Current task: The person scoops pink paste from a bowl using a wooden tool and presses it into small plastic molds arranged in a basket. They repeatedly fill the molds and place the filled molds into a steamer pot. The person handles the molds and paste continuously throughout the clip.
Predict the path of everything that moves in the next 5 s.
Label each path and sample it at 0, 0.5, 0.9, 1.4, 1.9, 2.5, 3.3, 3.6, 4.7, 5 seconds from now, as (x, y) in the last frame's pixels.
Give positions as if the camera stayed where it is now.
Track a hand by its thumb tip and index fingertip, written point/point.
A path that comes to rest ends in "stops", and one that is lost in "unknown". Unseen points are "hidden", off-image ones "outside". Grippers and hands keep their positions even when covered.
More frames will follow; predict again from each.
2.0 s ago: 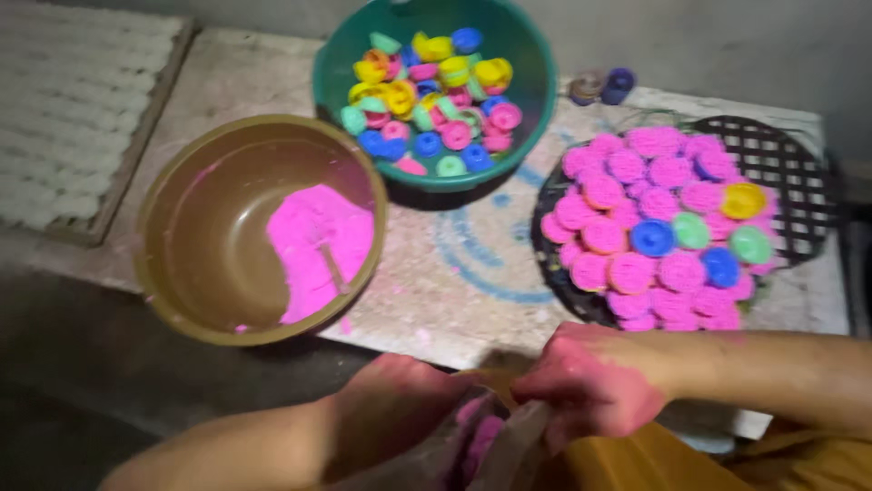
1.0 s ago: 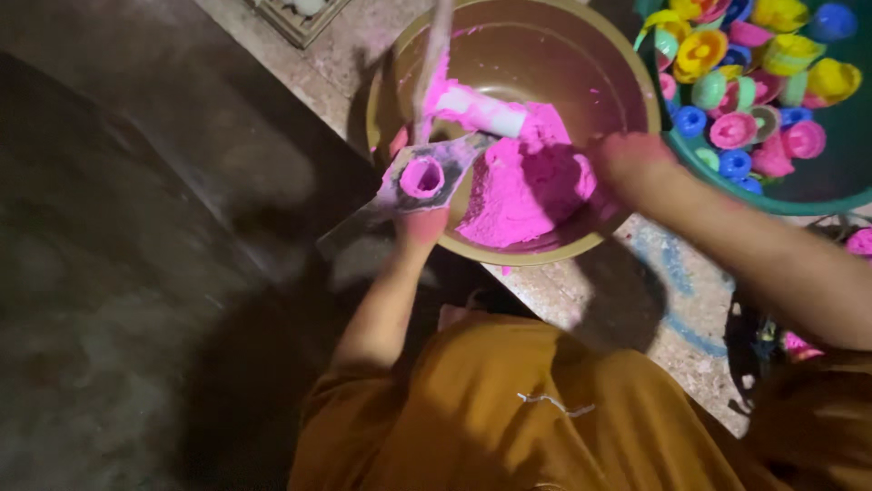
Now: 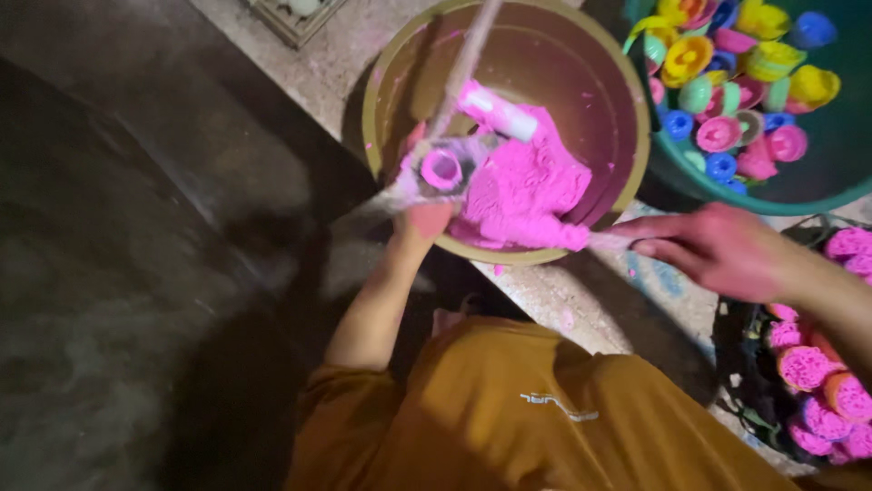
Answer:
wooden dough press with brass nozzle: (441, 153) (507, 205) (489, 163) (473, 156) (479, 163) (438, 105) (567, 148) (753, 363) outside outside
wooden-handled spatula: (579, 239) (543, 214) (555, 186) (549, 191) (529, 189) (503, 207) (486, 211) stops
round black steamer tray of molds: (824, 341) (824, 341) (824, 341) (824, 341) (824, 341) (824, 341) (824, 341) (824, 341) (824, 341) outside
left hand: (471, 165)/(440, 125) (529, 196)/(535, 168) (499, 180)/(509, 169) (506, 185)/(495, 123) (490, 155)/(472, 103) (461, 125)/(436, 72) (527, 212)/(541, 209) (648, 357)/(677, 333) (711, 375)/(697, 314) (675, 355)/(664, 304)
right hand: (643, 255)/(616, 234) (584, 257)/(560, 218) (644, 232)/(626, 195) (620, 226)/(577, 177) (563, 202)/(552, 172) (547, 235)/(531, 199) (635, 200)/(628, 142) outside outside outside

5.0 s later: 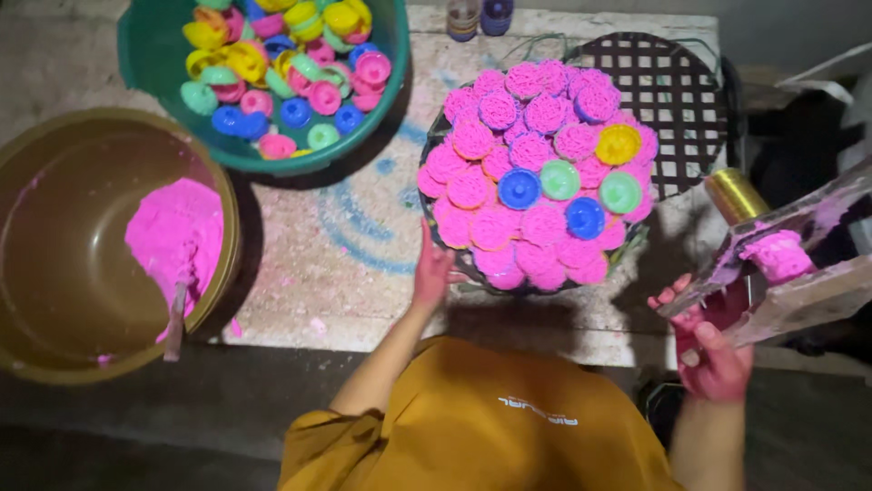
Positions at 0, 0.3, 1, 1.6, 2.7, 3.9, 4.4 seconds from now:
wooden dough press with brass nozzle: (779, 262) (752, 262) (590, 247) (582, 210) (571, 194) (630, 177) (591, 159)
left hand: (452, 251)/(421, 218) (426, 165)/(430, 135) (505, 117)/(610, 103) (504, 98)/(537, 104) (512, 83)/(538, 97) (506, 216)/(531, 176) (493, 34)/(528, 60)
right hand: (703, 327)/(718, 265) (680, 328)/(691, 273) (659, 291)/(595, 291) (660, 253)/(616, 276) (620, 234)/(600, 276) (673, 229)/(637, 235) (657, 169)/(643, 234)

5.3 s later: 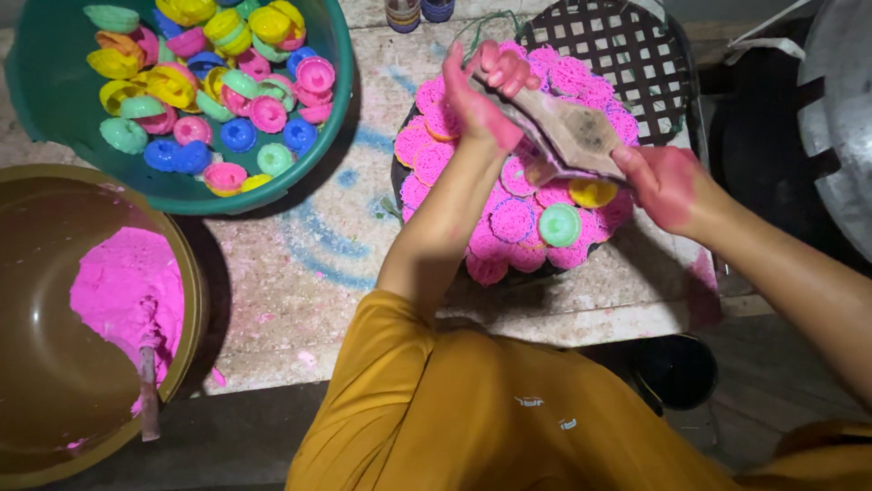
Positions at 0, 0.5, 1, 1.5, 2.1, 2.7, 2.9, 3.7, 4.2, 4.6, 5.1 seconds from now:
wooden dough press with brass nozzle: (572, 136) (569, 124) (587, 123) (639, 102) (545, 420) outside outside outside outside outside (2, 307)
wooden-handled spatula: (149, 371) (149, 371) (149, 371) (149, 371) (149, 371) (149, 371) (149, 371) (78, 220) (76, 285) (104, 297) outside
left hand: (455, 39)/(484, 69) (460, 20)/(490, 52) (480, 15)/(522, 29) (529, 138)/(523, 113) (532, 377)/(558, 347) outside outside (48, 336)/(36, 327) outside outside (35, 317)/outside
right hand: (620, 148)/(629, 181) (618, 141)/(621, 168) (635, 142)/(629, 178) (681, 150)/(643, 171) (633, 460)/(649, 390) outside/(380, 478) outside/(223, 470) (132, 218)/(86, 191) (104, 296)/(125, 271) (116, 287)/(103, 292) (19, 235)/outside

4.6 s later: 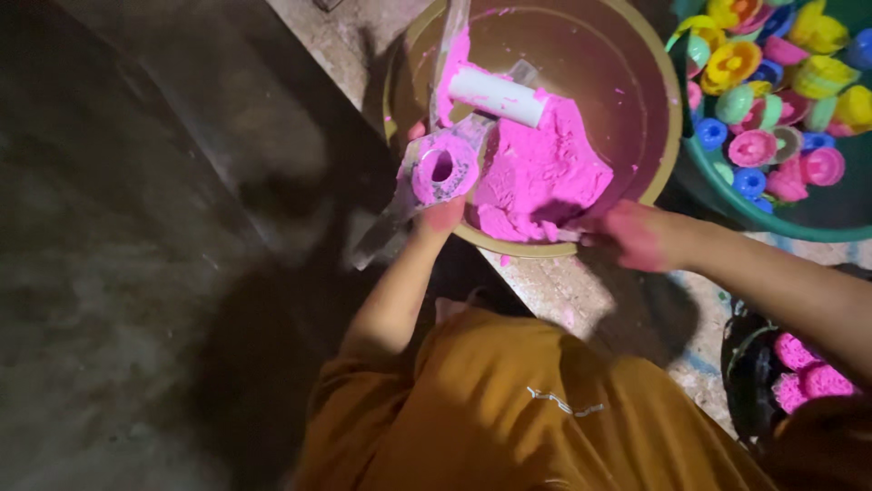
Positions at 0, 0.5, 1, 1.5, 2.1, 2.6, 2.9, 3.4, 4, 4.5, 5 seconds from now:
wooden dough press with brass nozzle: (443, 147) (547, 184) (530, 171) (510, 152) (514, 144) (487, 107) (496, 92) (499, 87) (481, 111) (496, 140) (531, 120)
wooden-handled spatula: (561, 232) (637, 200) (625, 215) (605, 202) (611, 163) (602, 180) (548, 164) (544, 164) (688, 138) (675, 130) (593, 136)
left hand: (473, 155)/(448, 124) (550, 209)/(547, 156) (551, 209)/(559, 162) (518, 165)/(518, 103) (503, 155)/(499, 84) (492, 111)/(478, 57) (512, 98)/(491, 46) (507, 98)/(453, 17) (486, 174)/(499, 134) (484, 218)/(504, 203) (539, 198)/(544, 157)
right hand: (589, 245)/(566, 230) (692, 216)/(670, 184) (717, 272)/(695, 224) (691, 262)/(681, 216) (727, 236)/(689, 187) (674, 220)/(646, 175) (564, 200)/(560, 150) (567, 205)/(563, 164) (680, 191)/(688, 144) (705, 176)/(703, 130) (607, 184)/(604, 172)

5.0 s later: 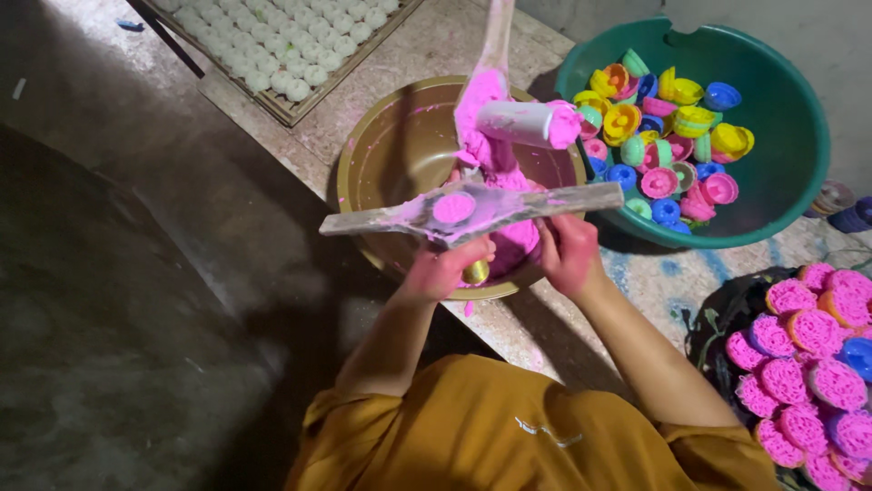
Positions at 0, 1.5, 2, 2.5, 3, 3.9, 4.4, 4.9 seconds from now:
wooden dough press with brass nozzle: (466, 184) outside outside outside outside outside outside outside
wooden-handled spatula: (520, 188) (528, 221) stops
round black steamer tray of molds: (807, 375) (807, 375) (839, 407) (849, 402) stops
left hand: (486, 244)/(483, 211) outside outside (766, 353)/(774, 346) outside (838, 253)/(863, 254) (833, 249)/(861, 253) (842, 238)/(868, 244)
right hand: (541, 223)/(536, 214) outside outside outside outside outside outside outside

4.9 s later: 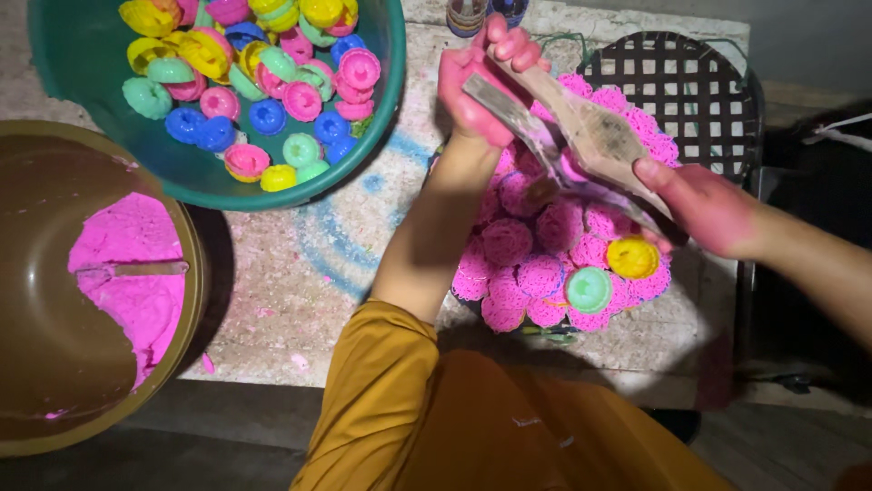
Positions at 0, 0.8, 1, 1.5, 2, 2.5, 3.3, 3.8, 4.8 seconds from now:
wooden dough press with brass nozzle: (583, 153) (596, 133) (640, 117) (699, 266) (698, 261) (702, 255) (714, 239) (733, 235) outside
left hand: (467, 45)/(491, 39) (515, 110)/(537, 132) (509, 170)/(517, 126) (620, 105)/(676, 153) (623, 126)/(646, 167) (632, 119)/(654, 158) (653, 105)/(670, 145) (646, 180)/(654, 203) outside
right hand: (636, 163)/(636, 230) (648, 165)/(621, 202) (685, 154)/(646, 196) (758, 282)/(702, 317) (749, 289)/(738, 338) (760, 279)/(745, 326) (764, 268)/(749, 293) (785, 286)/(750, 308) outside

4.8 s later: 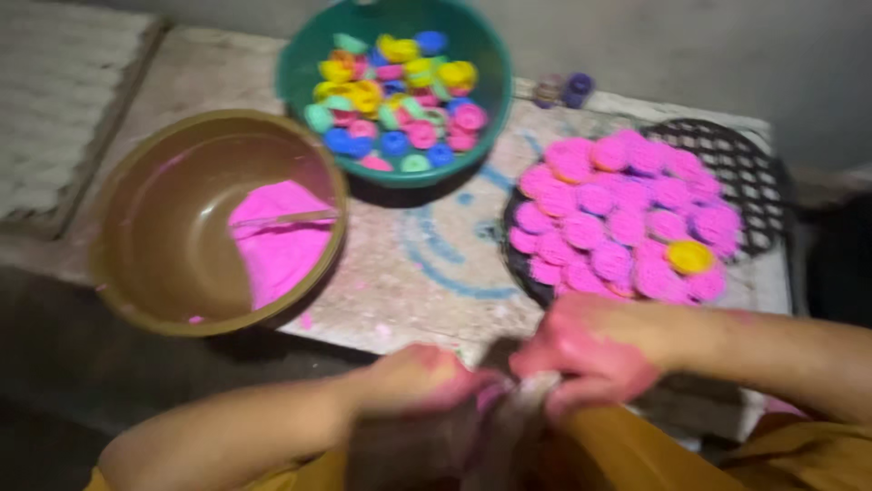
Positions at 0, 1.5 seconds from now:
wooden dough press with brass nozzle: (501, 423) (185, 231)
left hand: (492, 402)/(485, 400) (184, 229)/(172, 217)
right hand: (554, 415)/(557, 372) (298, 211)/(300, 204)

